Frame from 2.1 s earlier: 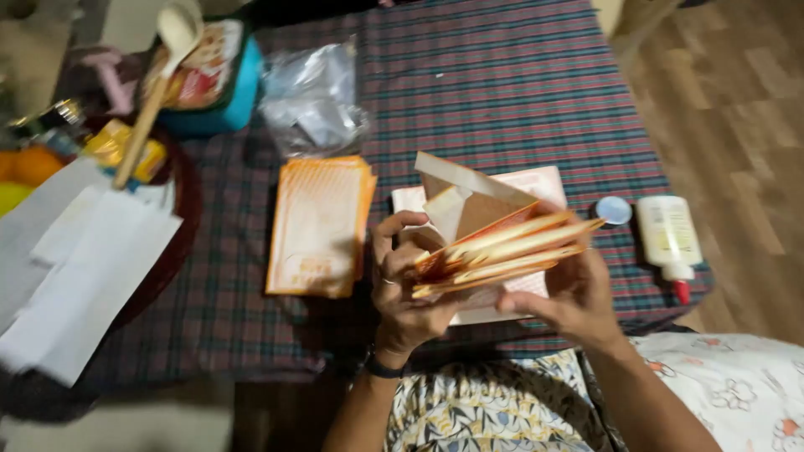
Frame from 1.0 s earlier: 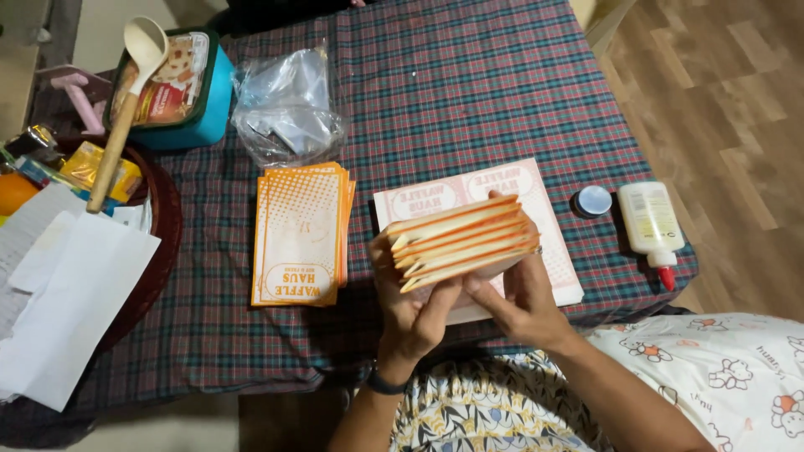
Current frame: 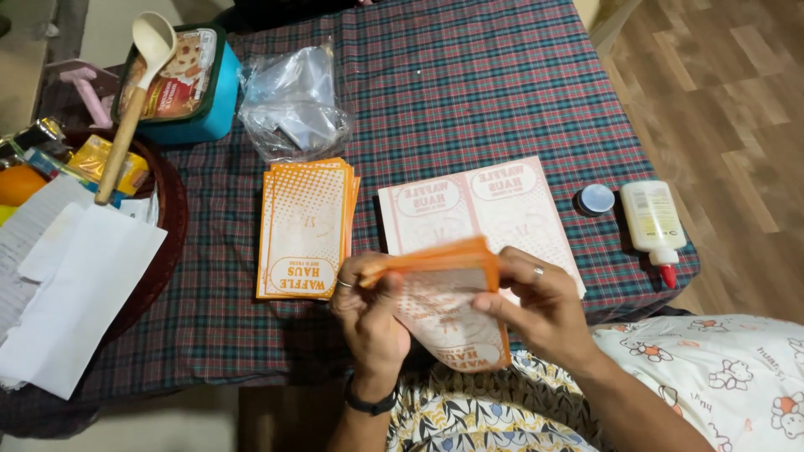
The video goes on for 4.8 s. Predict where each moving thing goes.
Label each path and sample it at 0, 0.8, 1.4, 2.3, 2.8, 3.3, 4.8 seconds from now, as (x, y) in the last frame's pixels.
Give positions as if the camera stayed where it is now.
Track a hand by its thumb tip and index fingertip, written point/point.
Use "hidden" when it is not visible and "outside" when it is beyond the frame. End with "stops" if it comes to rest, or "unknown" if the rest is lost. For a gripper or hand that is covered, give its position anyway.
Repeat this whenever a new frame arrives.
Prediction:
stack of orange Waffle Haus paper bags: (446, 301) (403, 93) (409, 111) stops
left hand: (391, 276)/(388, 275) (441, 297)/(398, 250) (440, 324)/(404, 252) (444, 324)/(407, 262) (431, 305)/(414, 271) (417, 286)/(413, 273) (424, 308)/(419, 288)
right hand: (481, 303)/(472, 275) (426, 101)/(444, 96) (478, 159)/(496, 139) (560, 310)/(566, 253) (570, 300)/(578, 258) (567, 289)/(575, 263) (564, 286)/(570, 276)

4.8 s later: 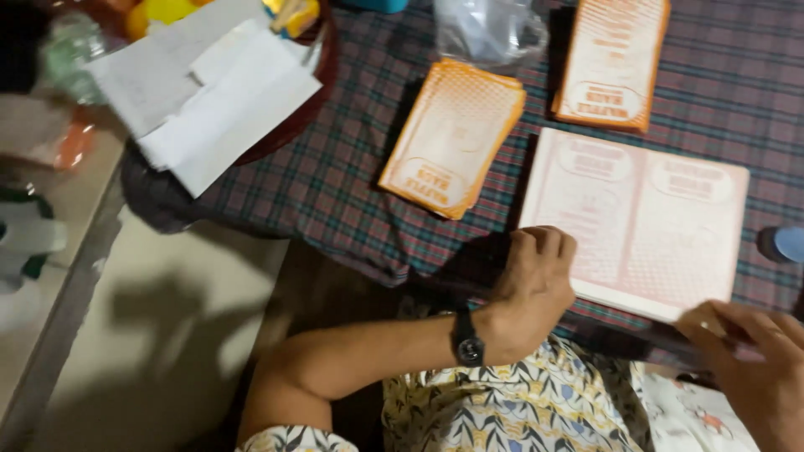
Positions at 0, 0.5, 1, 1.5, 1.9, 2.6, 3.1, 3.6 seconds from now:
left hand: (542, 273)/(540, 252) (539, 254)/(540, 235) (540, 283)/(538, 266) (519, 257)/(514, 278) (550, 287)/(521, 249) (548, 292)/(527, 257) (550, 288)/(534, 248) (556, 295)/(534, 252)
right hand: (694, 319)/(710, 313) (695, 322)/(717, 304) (691, 315)/(702, 305) (682, 334)/(708, 310) (682, 331)/(709, 312) (686, 331)/(714, 313) stops

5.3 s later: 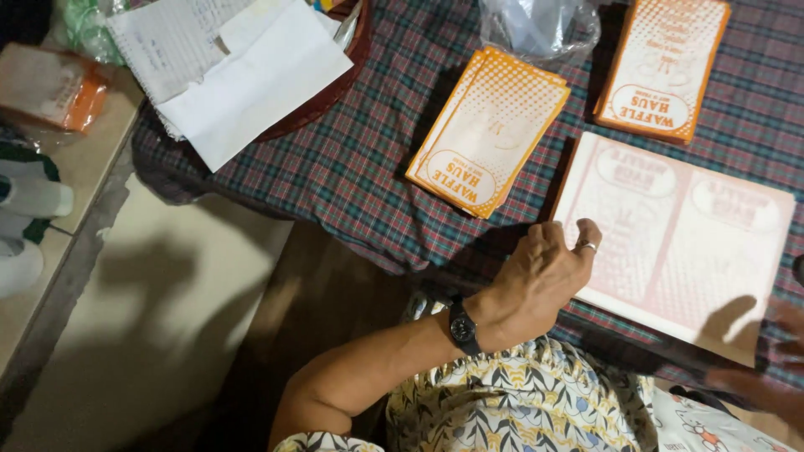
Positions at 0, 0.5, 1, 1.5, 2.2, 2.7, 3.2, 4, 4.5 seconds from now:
pale printed Waffle Haus paper sheet: (672, 245) (672, 245) (675, 241) (681, 240) (687, 239) (694, 238) (709, 239) (719, 241) (723, 239)
left hand: (540, 277)/(584, 227) (563, 308)/(571, 245) (567, 300)/(564, 252) (560, 302)/(558, 255) (560, 298)/(561, 256) (571, 287)/(564, 253) (586, 273)/(577, 276) (588, 297)/(590, 267) (575, 288)/(575, 273)
right hand: (712, 385)/(758, 304) (698, 360)/(727, 320) (703, 354)/(728, 326) (704, 353)/(729, 328) (715, 354)/(737, 328) (730, 349)/(736, 329) (729, 348)/(739, 334) (658, 305)/(660, 298) (652, 311)/(663, 305)

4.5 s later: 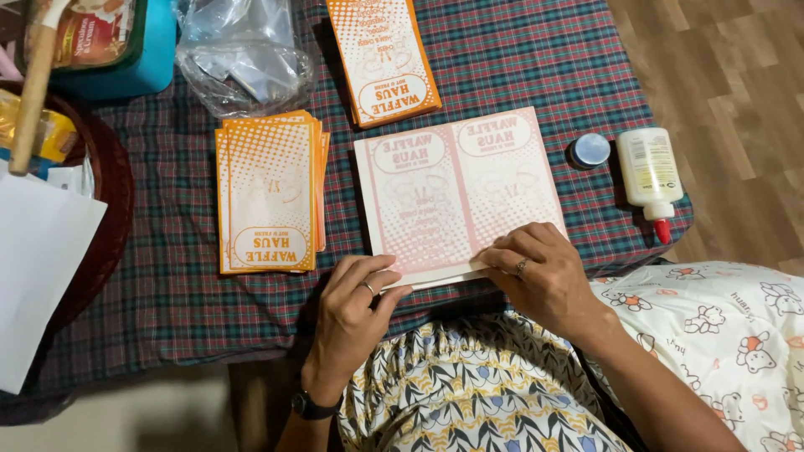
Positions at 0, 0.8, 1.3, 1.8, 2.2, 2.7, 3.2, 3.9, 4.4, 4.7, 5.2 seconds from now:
left hand: (409, 285)/(398, 275) (402, 284)/(395, 276) (402, 289)/(392, 272) (398, 289)/(387, 275) (396, 287)/(386, 274) (395, 293)/(380, 271) (390, 292)/(372, 275) (395, 291)/(383, 280) (398, 290)/(384, 281) (394, 282)/(386, 276) (391, 269)/(382, 274)

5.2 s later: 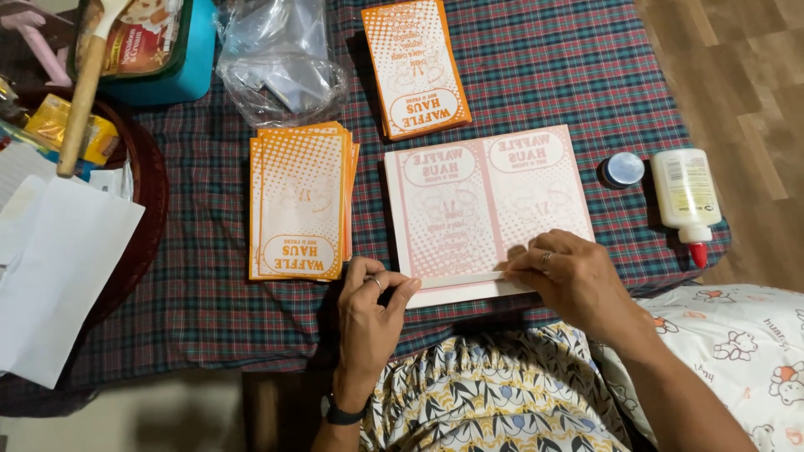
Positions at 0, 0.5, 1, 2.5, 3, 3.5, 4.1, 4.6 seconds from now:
left hand: (416, 281)/(406, 286) (417, 279)/(404, 288) (417, 279)/(402, 289) (481, 324)/(478, 278) (494, 336)/(485, 273) (495, 341)/(489, 273) (488, 345)/(507, 267) (488, 344)/(513, 267)
right hand: (512, 276)/(511, 266) (509, 272)/(510, 269) (510, 268)/(515, 269) (501, 270)/(514, 262) (527, 272)/(524, 258) (528, 268)/(530, 258) (560, 264)/(560, 256) (559, 269)/(556, 255)

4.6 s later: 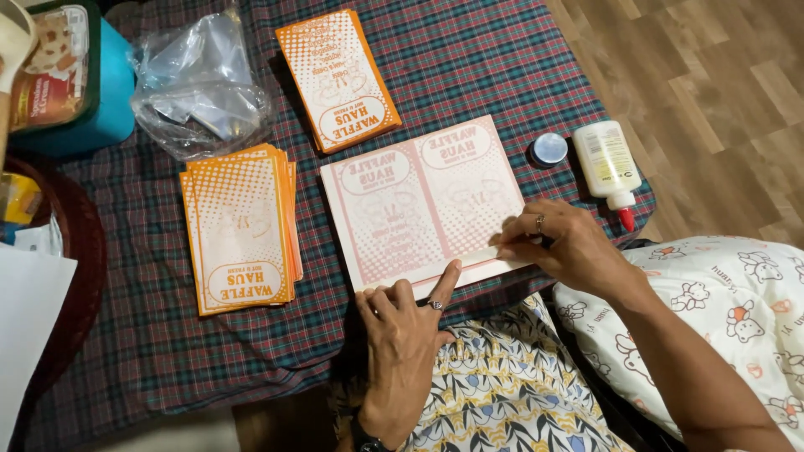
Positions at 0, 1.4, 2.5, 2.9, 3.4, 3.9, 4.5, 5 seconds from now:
small dark jar with pale blue lid: (548, 149) (548, 149) (548, 149) (548, 149) (540, 145) (491, 257) (518, 248) (528, 252)
left hand: (453, 339)/(460, 261) (448, 335)/(459, 262) (443, 326)/(458, 260) (406, 310)/(456, 262) (405, 313)/(451, 261) (409, 307)/(451, 261) (397, 306)/(448, 266) (394, 300)/(448, 269)
right hand: (502, 255)/(497, 242) (526, 242)/(525, 232) (518, 248)/(517, 233) (532, 240)/(530, 227) (529, 165)/(536, 143) (486, 274)/(476, 254) (513, 270)/(506, 252) (522, 273)/(513, 254)

